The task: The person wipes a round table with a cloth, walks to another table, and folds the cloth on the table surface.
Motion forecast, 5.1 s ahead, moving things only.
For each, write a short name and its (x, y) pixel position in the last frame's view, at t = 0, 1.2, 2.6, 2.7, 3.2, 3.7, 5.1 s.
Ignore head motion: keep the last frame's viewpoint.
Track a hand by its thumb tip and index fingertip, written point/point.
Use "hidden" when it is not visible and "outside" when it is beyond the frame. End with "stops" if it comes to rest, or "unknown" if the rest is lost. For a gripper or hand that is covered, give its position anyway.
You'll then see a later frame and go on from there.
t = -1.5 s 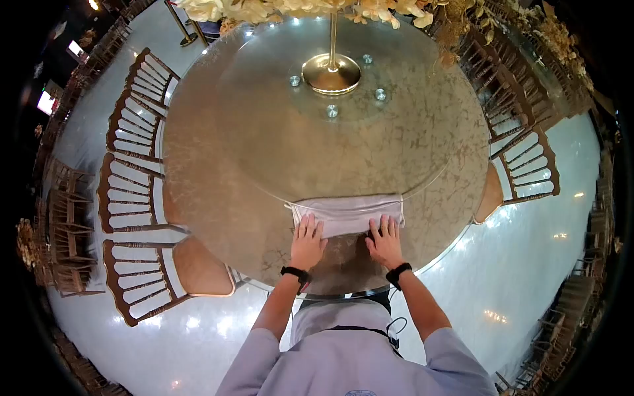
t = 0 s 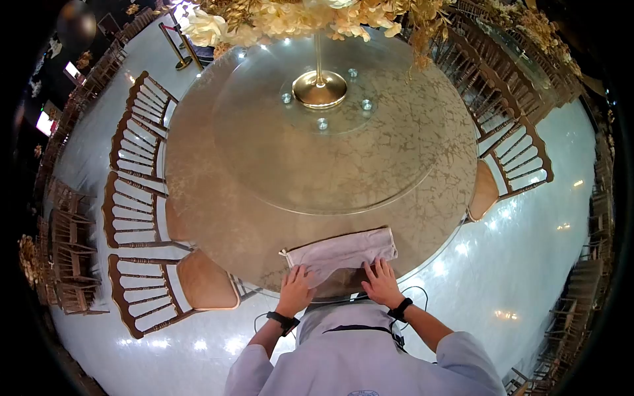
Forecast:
pale pink cloth: (340, 253) (339, 212) (263, 217) (263, 217) (299, 215) (380, 239) (362, 258)
left hand: (315, 291)/(312, 273) (334, 240)/(330, 229) (244, 240)/(236, 235) (242, 243)/(233, 236) (324, 246)/(324, 238) (369, 266)/(370, 264) (329, 262)/(328, 258)
right hand: (364, 284)/(366, 266) (347, 238)/(352, 215) (371, 284)/(368, 271) (374, 282)/(372, 270) (389, 281)/(387, 271) (413, 274)/(414, 266) (392, 275)/(390, 256)

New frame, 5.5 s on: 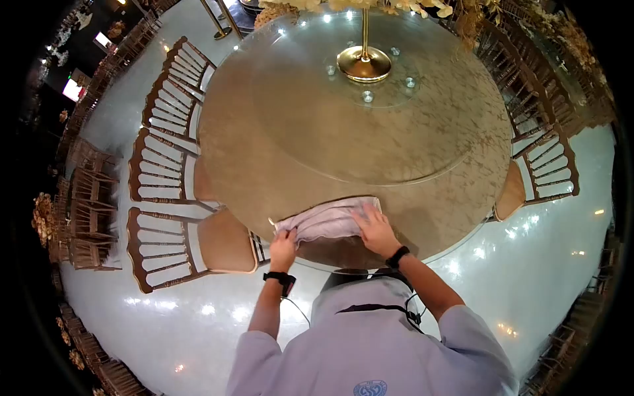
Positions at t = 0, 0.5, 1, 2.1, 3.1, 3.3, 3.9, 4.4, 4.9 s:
pale pink cloth: (328, 221) (372, 232) (439, 222) (464, 210) (478, 176) (477, 177) (481, 183) (502, 162) (525, 151)
left hand: (294, 242)/(294, 229) (338, 245)/(338, 234) (409, 233)/(416, 225) (441, 226)/(445, 216) (466, 200)/(464, 189) (469, 201)/(465, 189) (464, 209)/(461, 203) (476, 177)/(470, 174) (496, 164)/(489, 161)
right hand: (368, 232)/(359, 214) (405, 241)/(403, 235) (470, 230)/(468, 222) (488, 221)/(486, 211) (497, 169)/(496, 163) (496, 167)/(493, 161) (501, 163)/(498, 159) (517, 128)/(515, 127) (536, 114)/(533, 109)

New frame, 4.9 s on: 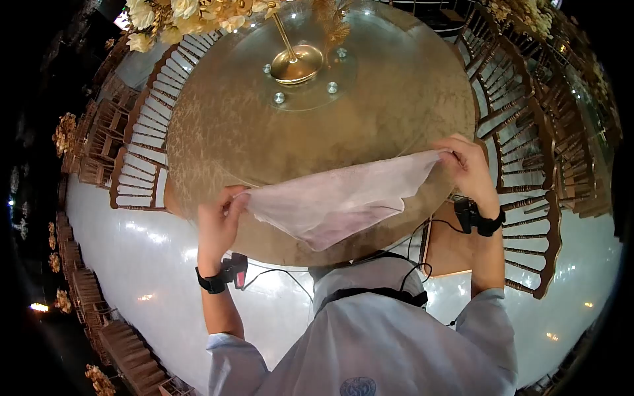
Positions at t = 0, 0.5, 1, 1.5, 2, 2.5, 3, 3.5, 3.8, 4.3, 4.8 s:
pale pink cloth: (337, 202) (323, 194) (300, 211) (293, 206) (267, 242) (327, 215) (326, 195) (318, 205) (306, 238) (291, 217) (302, 233)
left hand: (243, 197)/(245, 191) (184, 200)/(191, 210) (182, 200)/(182, 188) (174, 202)/(178, 201) (123, 238)/(141, 250) (226, 179)/(228, 195) (244, 176)/(252, 186) (226, 215)/(234, 225) (199, 269)/(212, 280) (216, 213)/(226, 219) (260, 270)/(263, 269)
right hand: (444, 156)/(436, 145) (464, 132)/(459, 130) (474, 96)/(469, 97) (466, 120)/(467, 110) (538, 141)/(531, 138) (405, 123)/(408, 125) (383, 127)/(382, 134) (411, 137)/(408, 143) (419, 121)/(417, 129) (331, 150)/(331, 154) (367, 192)/(364, 194)

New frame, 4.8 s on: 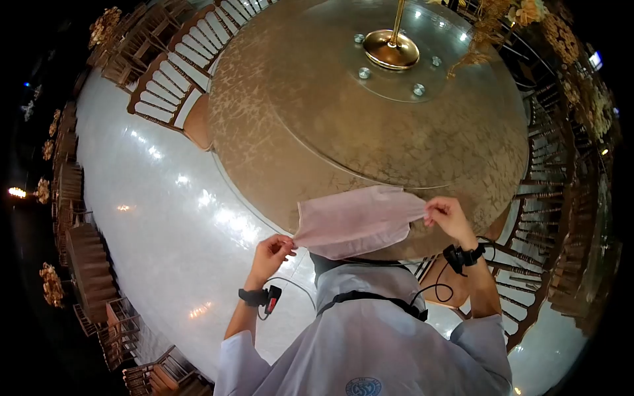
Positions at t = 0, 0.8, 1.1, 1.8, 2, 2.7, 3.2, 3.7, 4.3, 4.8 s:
pale pink cloth: (354, 222) (357, 221) (357, 225) (354, 222) (356, 223) (376, 243) (373, 223) (364, 216) (318, 162) (299, 199)
left hand: (289, 243)/(292, 242) (290, 250)/(291, 245) (309, 266)/(308, 261) (312, 238)/(300, 237) (311, 239)/(308, 238) (309, 239)/(308, 237) (343, 231)/(342, 215) (327, 226)/(335, 216) (285, 165)/(289, 159) (261, 205)/(265, 200)
right hand: (430, 208)/(426, 209) (422, 219)/(420, 218) (415, 238)/(414, 237) (396, 215)/(407, 207) (399, 219)/(403, 217) (435, 250)/(432, 238) (406, 240)/(408, 227) (394, 238)/(389, 231) (333, 193)/(337, 174) (313, 233)/(317, 217)

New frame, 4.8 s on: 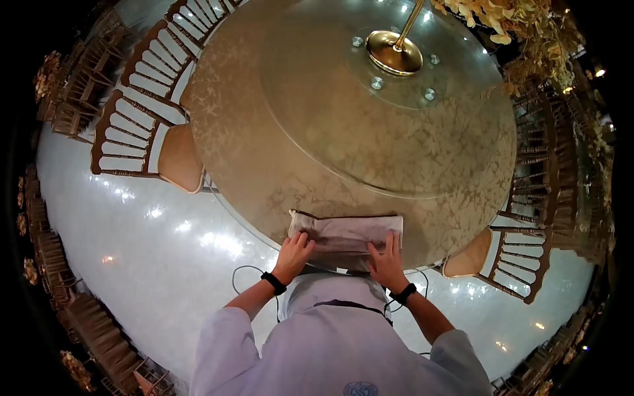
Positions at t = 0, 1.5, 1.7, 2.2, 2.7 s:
pale pink cloth: (347, 234) (351, 228) (354, 211) (358, 193) (352, 226)
left hand: (308, 252)/(310, 245) (320, 247)/(322, 227) (326, 226)/(325, 207) (329, 211)/(329, 193) (319, 248)/(321, 232)
right hand: (370, 262)/(370, 246) (373, 264)/(377, 241) (373, 245)/(379, 221) (375, 224)/(385, 201) (370, 261)/(378, 238)

